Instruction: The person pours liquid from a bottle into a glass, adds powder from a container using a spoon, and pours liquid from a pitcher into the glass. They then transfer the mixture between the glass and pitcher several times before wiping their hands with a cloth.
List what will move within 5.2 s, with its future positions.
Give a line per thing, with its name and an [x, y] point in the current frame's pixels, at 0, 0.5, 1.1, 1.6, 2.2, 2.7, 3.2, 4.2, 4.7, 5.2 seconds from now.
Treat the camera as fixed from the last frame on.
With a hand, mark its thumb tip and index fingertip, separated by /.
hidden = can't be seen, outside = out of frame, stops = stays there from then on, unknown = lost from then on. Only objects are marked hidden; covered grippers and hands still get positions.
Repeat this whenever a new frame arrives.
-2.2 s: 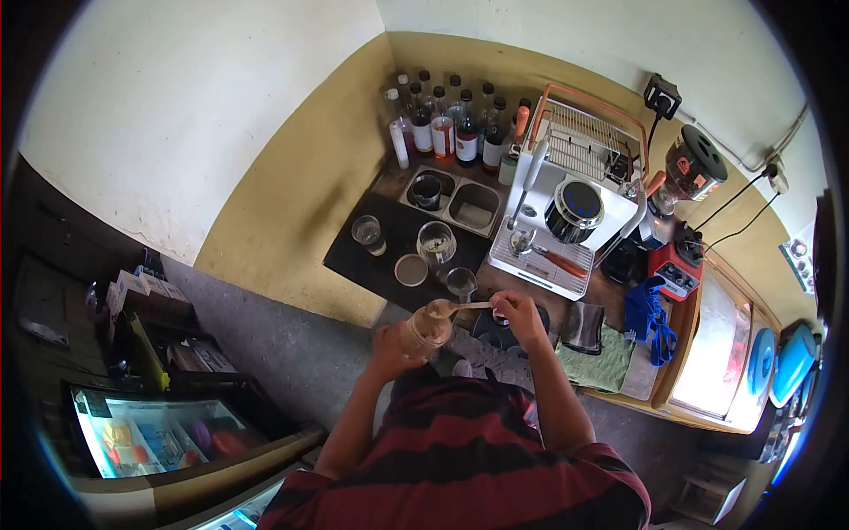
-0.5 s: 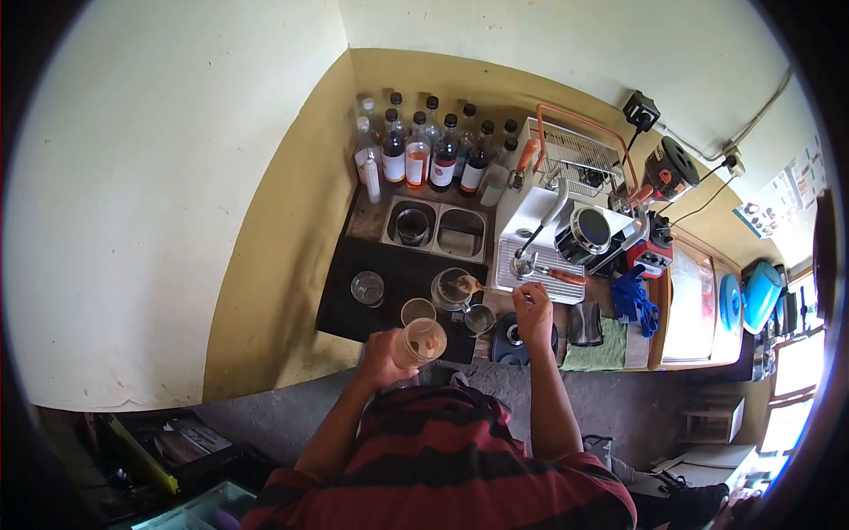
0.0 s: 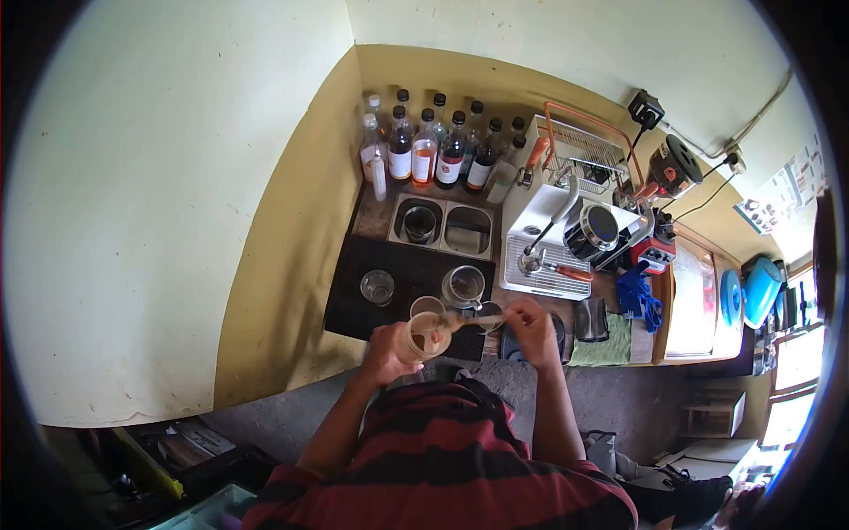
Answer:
clear plastic jar of brown powder: [424, 338] [357, 302] [373, 216] [370, 224] stops
small wooden spoon: [474, 321] hidden hidden hidden hidden hidden hidden hidden hidden [380, 220]
small steel pitcher with handle: [488, 315] [488, 315] [488, 315] [488, 315] [488, 315] [488, 315] [487, 316] [486, 327] [517, 340] [504, 317]
left hand: [420, 366]/[414, 330] [379, 343]/[356, 289] [384, 239]/[368, 212] [382, 245]/[368, 216] [381, 248]/[368, 218] [381, 245]/[360, 215] [370, 241]/[344, 222] [465, 343]/[462, 327] [505, 336]/[509, 314] [493, 335]/[499, 300]
right hand: [506, 314]/[507, 313] [466, 332]/[474, 329] [495, 327]/[499, 326] [462, 285]/[476, 275] [481, 273]/[487, 271] [497, 329]/[508, 324] [496, 328]/[510, 316] [485, 344]/[492, 307] [520, 361]/[508, 317] [509, 344]/[507, 339]

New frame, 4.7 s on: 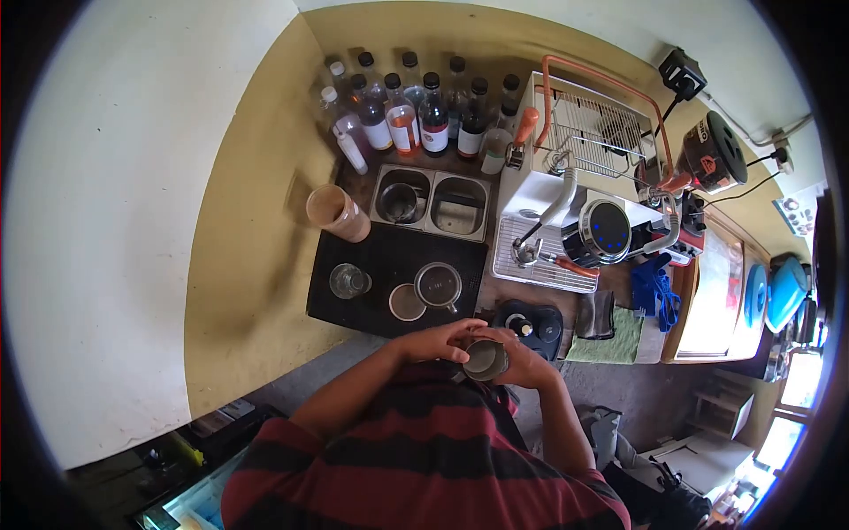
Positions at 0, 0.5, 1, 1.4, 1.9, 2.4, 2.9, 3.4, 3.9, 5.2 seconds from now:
small steel pitcher with handle: [484, 359] [458, 338] [453, 334] [443, 335] [448, 327] [442, 312] [446, 311] [446, 310] [449, 310] [457, 304]
left hand: [467, 357]/[485, 321] [451, 358]/[469, 312] [448, 357]/[457, 319] [434, 350]/[445, 324] [436, 324]/[451, 338] [438, 321]/[456, 341] [441, 321]/[456, 341] [441, 319]/[460, 339] [443, 320]/[456, 342] [449, 316]/[463, 339]
right hand: [486, 381]/[479, 330] [464, 375]/[469, 362] [466, 364]/[464, 372] [460, 363]/[456, 373] [455, 354]/[469, 364] [452, 341]/[471, 357] [454, 339]/[474, 351] [457, 340]/[479, 353] [460, 339]/[483, 351] [466, 335]/[489, 345]

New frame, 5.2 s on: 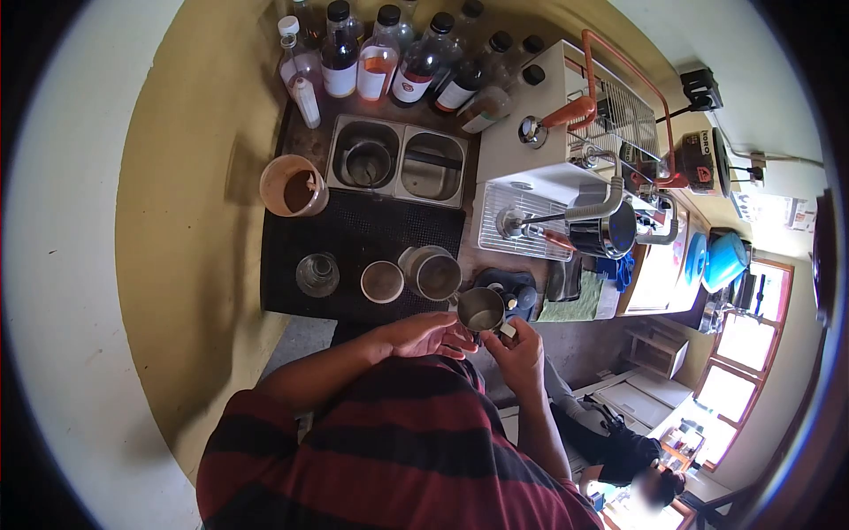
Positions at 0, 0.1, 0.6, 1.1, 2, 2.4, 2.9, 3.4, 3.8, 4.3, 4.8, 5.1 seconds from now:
small steel pitcher with handle: [480, 310] [481, 309] [483, 306] [486, 302] [485, 291] [480, 289] [472, 295] [467, 306] [469, 312] [478, 312] [488, 309] [492, 302]
left hand: [454, 312]/[469, 333] [455, 311]/[469, 333] [456, 308]/[472, 331] [460, 305]/[479, 330] [458, 301]/[483, 326] [455, 300]/[482, 325] [447, 306]/[474, 331] [439, 309]/[473, 338] [438, 312]/[474, 345] [447, 313]/[481, 346] [458, 309]/[488, 343] [462, 302]/[492, 338]
right hand: [481, 335]/[503, 341] [482, 334]/[504, 341] [486, 331]/[505, 339] [487, 326]/[506, 331] [487, 315]/[509, 322] [484, 313]/[508, 321] [475, 319]/[503, 329] [470, 332]/[494, 337] [472, 337]/[498, 342] [481, 338]/[504, 342] [489, 334]/[509, 337] [494, 328]/[512, 330]

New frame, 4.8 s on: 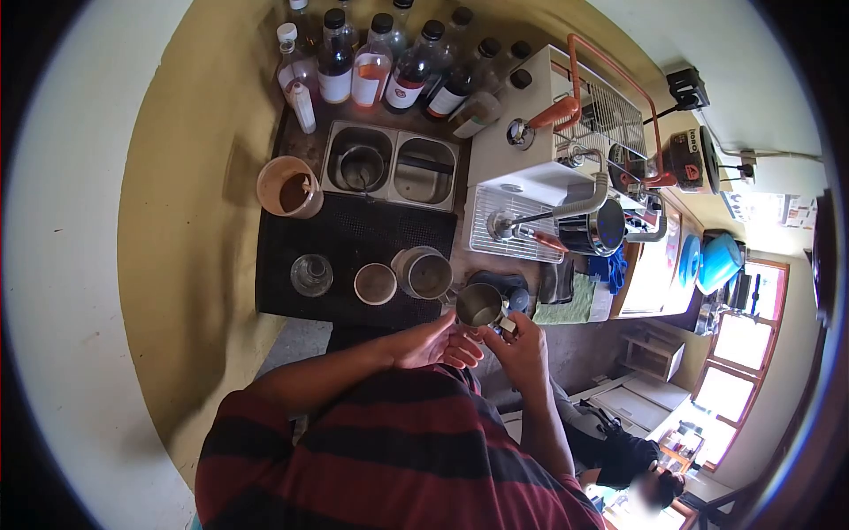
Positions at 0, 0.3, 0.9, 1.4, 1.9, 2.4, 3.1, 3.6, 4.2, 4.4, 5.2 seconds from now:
small steel pitcher with handle: [479, 306] [483, 299] [480, 286] [469, 287] [461, 295] [462, 308] [479, 305] [482, 286] [462, 287] [458, 295] [468, 308]
left hand: [449, 307]/[480, 341] [453, 300]/[483, 336] [448, 287]/[483, 324] [437, 287]/[476, 323] [430, 297]/[470, 331] [433, 309]/[470, 344] [449, 307]/[483, 345] [452, 289]/[487, 327] [433, 292]/[474, 326] [430, 299]/[470, 333] [441, 313]/[475, 349]
right hand: [480, 331]/[500, 333] [485, 324]/[503, 327] [483, 311]/[508, 315] [472, 312]/[497, 314] [464, 322]/[491, 321] [465, 335]/[492, 335] [482, 332]/[507, 331] [486, 313]/[509, 313] [469, 315]/[495, 310] [464, 321]/[489, 315] [471, 334]/[498, 332]

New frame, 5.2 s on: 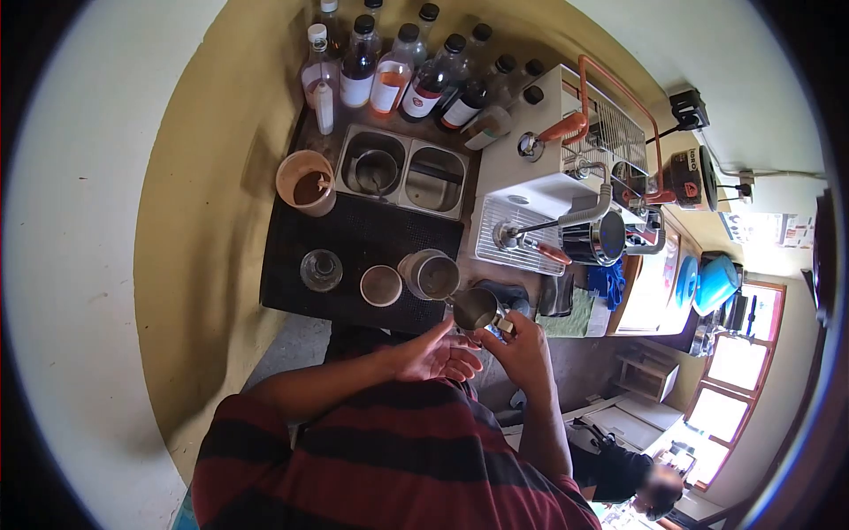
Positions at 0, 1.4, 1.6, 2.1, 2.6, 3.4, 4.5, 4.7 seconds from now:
small steel pitcher with handle: [475, 309] [493, 300] [493, 300] [490, 303] [488, 306] [477, 311] [462, 293] [464, 290]
left hand: [447, 314]/[478, 351] [463, 303]/[491, 341] [462, 303]/[490, 342] [461, 306]/[488, 345] [458, 310]/[486, 347] [448, 313]/[478, 349] [434, 299]/[468, 334] [435, 296]/[470, 331]
right hand: [477, 333]/[502, 334] [495, 323]/[516, 324] [494, 323]/[515, 324] [493, 327]/[515, 330] [488, 331]/[514, 334] [479, 335]/[503, 336] [468, 318]/[489, 312] [469, 314]/[491, 309]

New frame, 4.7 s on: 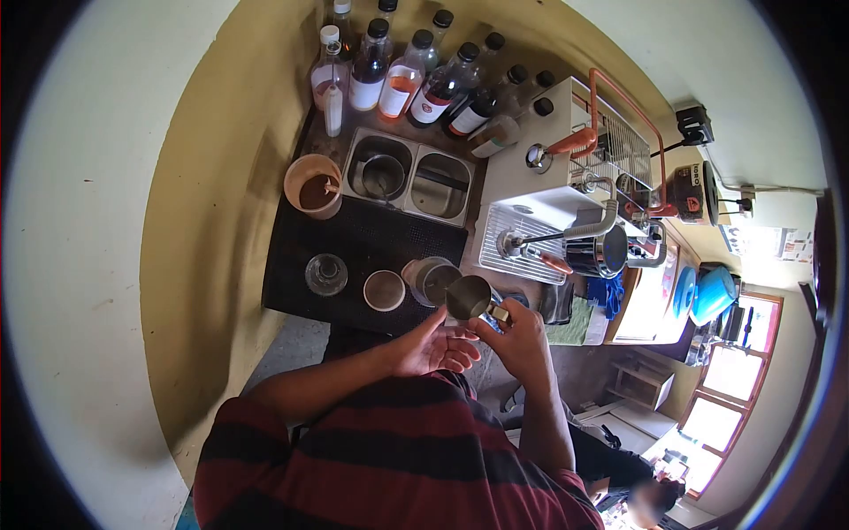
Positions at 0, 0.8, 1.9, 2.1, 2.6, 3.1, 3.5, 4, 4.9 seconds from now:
small steel pitcher with handle: [470, 299] [484, 292] [494, 307] [494, 309] [492, 314] [484, 319] [470, 319] [463, 306] [484, 288]
left hand: [440, 304]/[473, 339] [452, 297]/[485, 336] [462, 309]/[493, 350] [461, 311]/[492, 352] [462, 316]/[492, 358] [455, 321]/[485, 363] [443, 321]/[477, 363] [435, 310]/[471, 351] [457, 293]/[489, 339]
right hand: [474, 323]/[496, 318] [484, 316]/[508, 316] [494, 328]/[517, 331] [493, 330]/[516, 333] [492, 336]/[516, 342] [484, 342]/[510, 346] [471, 342]/[497, 343] [463, 330]/[487, 326] [486, 310]/[510, 312]

